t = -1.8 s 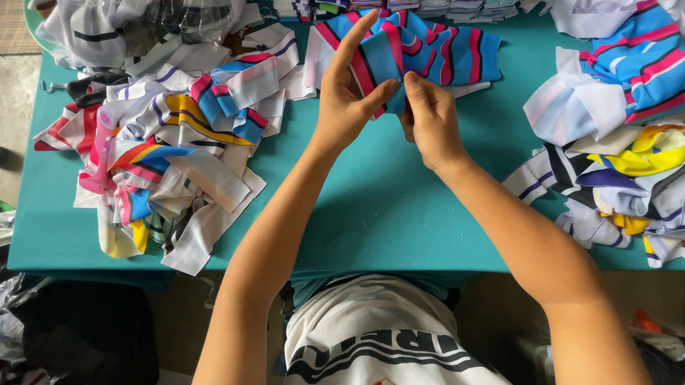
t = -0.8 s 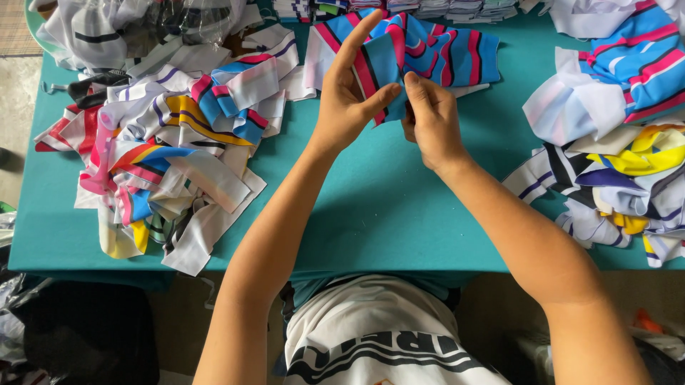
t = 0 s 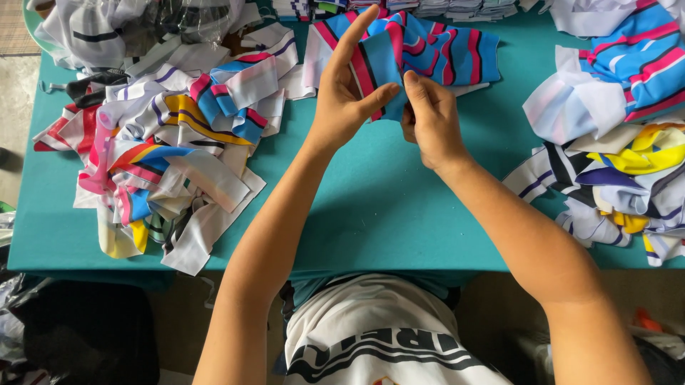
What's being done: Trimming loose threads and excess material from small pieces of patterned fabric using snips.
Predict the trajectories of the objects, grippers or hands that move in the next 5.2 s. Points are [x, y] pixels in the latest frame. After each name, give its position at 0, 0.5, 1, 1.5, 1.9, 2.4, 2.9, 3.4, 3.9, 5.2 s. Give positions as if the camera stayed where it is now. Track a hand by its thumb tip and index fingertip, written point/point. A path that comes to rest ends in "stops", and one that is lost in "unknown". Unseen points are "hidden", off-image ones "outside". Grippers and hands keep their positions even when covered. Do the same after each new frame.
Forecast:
blue fabric with pink and black stripes: [411, 51] [412, 51] [413, 51] [415, 50] [415, 51] [414, 51] [414, 51] [415, 53] [416, 52] [401, 63]
left hand: [400, 84]/[371, 12] [401, 85]/[374, 13] [405, 89]/[380, 18] [412, 96]/[391, 23] [412, 97]/[390, 24] [416, 102]/[393, 25] [415, 100]/[388, 23] [415, 110]/[396, 24] [414, 115]/[402, 25] [348, 59]/[358, 42]
right hand: [408, 76]/[416, 110] [409, 74]/[417, 109] [413, 72]/[424, 109] [419, 69]/[411, 97] [421, 69]/[415, 100] [422, 67]/[430, 107] [420, 69]/[426, 106] [423, 67]/[422, 104] [426, 65]/[412, 95] [472, 50]/[470, 47]

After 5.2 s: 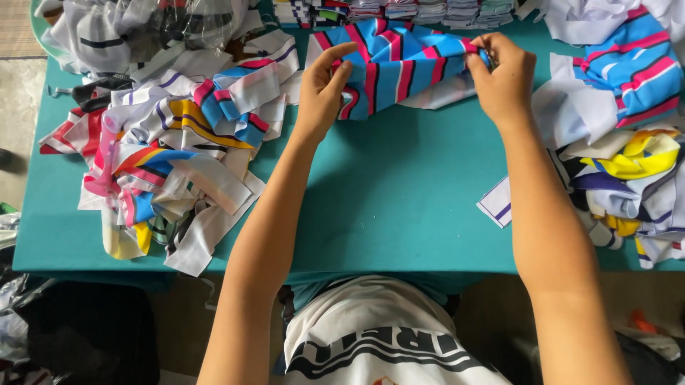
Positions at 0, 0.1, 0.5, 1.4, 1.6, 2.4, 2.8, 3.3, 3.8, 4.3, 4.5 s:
blue fabric with pink and black stripes: [400, 66] [400, 64] [402, 67] [406, 78] [410, 74] [406, 62] [409, 55] stops
left hand: [347, 62]/[357, 45] [346, 64]/[356, 46] [348, 82]/[355, 43] [352, 77]/[358, 51] [344, 63]/[355, 36] [353, 57]/[364, 31] [381, 78]/[371, 28] [387, 78]/[373, 31] [393, 83]/[379, 32] [398, 86]/[384, 34] [399, 87]/[385, 33]
right hand: [470, 54]/[468, 51] [473, 50]/[469, 51] [469, 47]/[476, 42] [456, 88]/[475, 69] [487, 64]/[486, 43] [476, 29]/[481, 27] [399, 75]/[392, 114] [408, 79]/[408, 102] [409, 82]/[399, 87] stops

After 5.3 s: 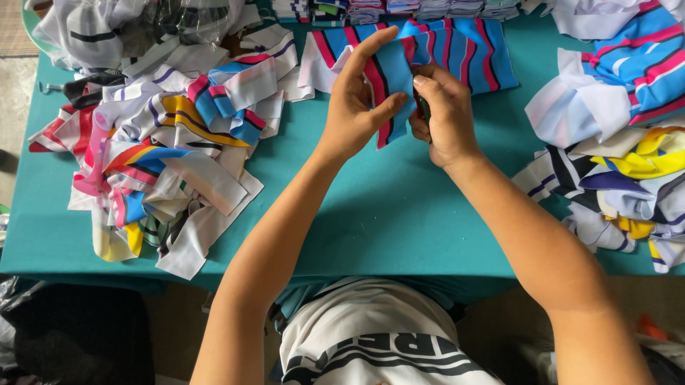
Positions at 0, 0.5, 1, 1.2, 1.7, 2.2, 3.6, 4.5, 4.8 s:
left hand: [407, 92]/[392, 33] [404, 90]/[383, 27] [405, 93]/[390, 30] [404, 92]/[387, 29] [406, 97]/[392, 33] [408, 101]/[398, 34] [408, 105]/[402, 35] [411, 110]/[408, 39] [410, 113]/[409, 40]

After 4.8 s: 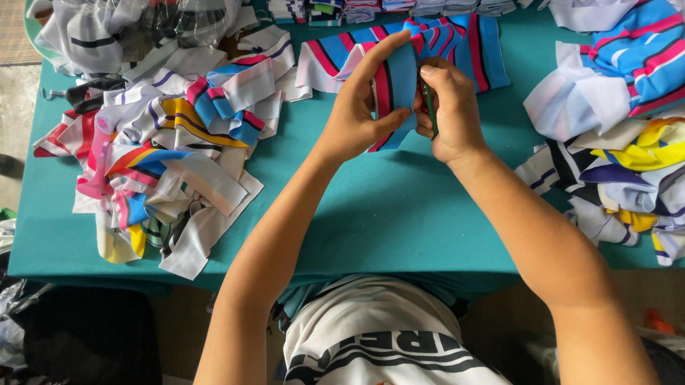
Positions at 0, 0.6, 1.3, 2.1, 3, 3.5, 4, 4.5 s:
blue fabric with pink and black stripes: [413, 53] [413, 54] [406, 59] [425, 19] [402, 74] [416, 76] [410, 66] [409, 64]
small thread snips: [427, 96] [427, 95] hidden hidden hidden [412, 113] [436, 88] [440, 87]
left hand: [407, 110]/[404, 36] [409, 112]/[404, 38] [392, 89]/[386, 36] [340, 54]/[333, 1] [361, 71]/[367, 42] [377, 90]/[380, 61] [389, 90]/[375, 68] [393, 95]/[384, 126]
right hand: [424, 71]/[417, 87] [424, 69]/[418, 88] [427, 63]/[427, 75] outside [444, 52]/[437, 56] [395, 110]/[396, 121] [407, 96]/[419, 98] [413, 88]/[419, 86]

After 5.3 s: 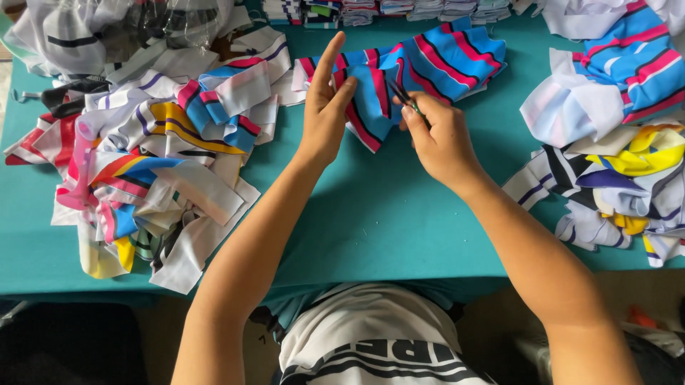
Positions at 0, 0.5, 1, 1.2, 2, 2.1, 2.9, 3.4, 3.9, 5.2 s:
small thread snips: [409, 105] [402, 119] [405, 118] [404, 119] [408, 117] stops
left hand: [353, 78]/[339, 36] [387, 103]/[356, 36] [388, 97]/[353, 34] [386, 97]/[354, 34] [391, 99]/[353, 35] [390, 100]/[352, 35] [397, 106]/[363, 39] [399, 109]/[367, 40] [397, 106]/[360, 36] [394, 104]/[359, 35]
right hand: [407, 109]/[396, 106] [404, 103]/[407, 135] [407, 108]/[395, 118] [404, 108]/[392, 115] [408, 105]/[394, 114] [408, 105]/[394, 112] [409, 105]/[400, 116] [411, 103]/[414, 125] [412, 103]/[416, 126] [411, 105]/[407, 124]

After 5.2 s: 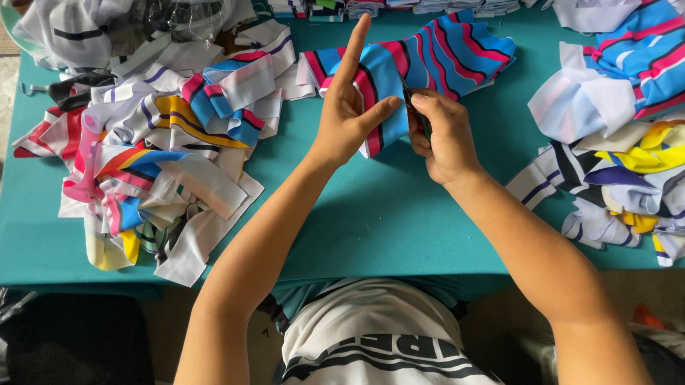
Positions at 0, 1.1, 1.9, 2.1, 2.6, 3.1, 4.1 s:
left hand: [399, 97]/[363, 26] [403, 104]/[372, 30] [404, 105]/[373, 31] [406, 106]/[376, 32] [407, 108]/[378, 32] [407, 108]/[378, 32] [411, 117]/[388, 37]
right hand: [416, 99]/[412, 118] [417, 97]/[421, 121] [418, 97]/[420, 120] [419, 96]/[424, 120] stops

